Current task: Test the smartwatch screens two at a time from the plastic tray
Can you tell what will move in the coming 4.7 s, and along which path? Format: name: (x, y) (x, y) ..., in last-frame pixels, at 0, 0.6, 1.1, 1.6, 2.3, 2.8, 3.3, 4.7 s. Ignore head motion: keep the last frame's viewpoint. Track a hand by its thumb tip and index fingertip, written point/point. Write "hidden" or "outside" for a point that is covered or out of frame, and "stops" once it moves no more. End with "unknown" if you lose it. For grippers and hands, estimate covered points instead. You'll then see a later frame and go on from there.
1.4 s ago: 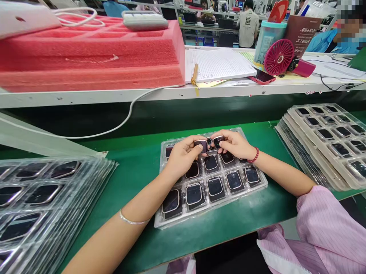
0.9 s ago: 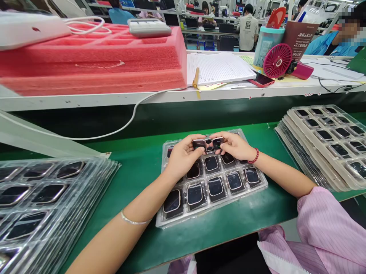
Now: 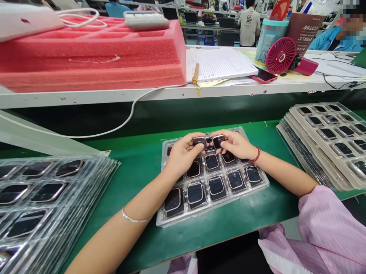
left hand: (206, 147)/(206, 136) (204, 152)/(206, 135) (207, 148)/(206, 136) (208, 147)/(206, 138) (204, 139)/(206, 137) (207, 147)/(205, 131) (206, 143)/(205, 138) (206, 150)/(203, 135)
right hand: (220, 148)/(210, 138) (222, 148)/(210, 137) (221, 147)/(210, 137) (221, 148)/(209, 139) (218, 145)/(214, 144) (219, 149)/(214, 140) (219, 147)/(214, 143) (223, 147)/(212, 135)

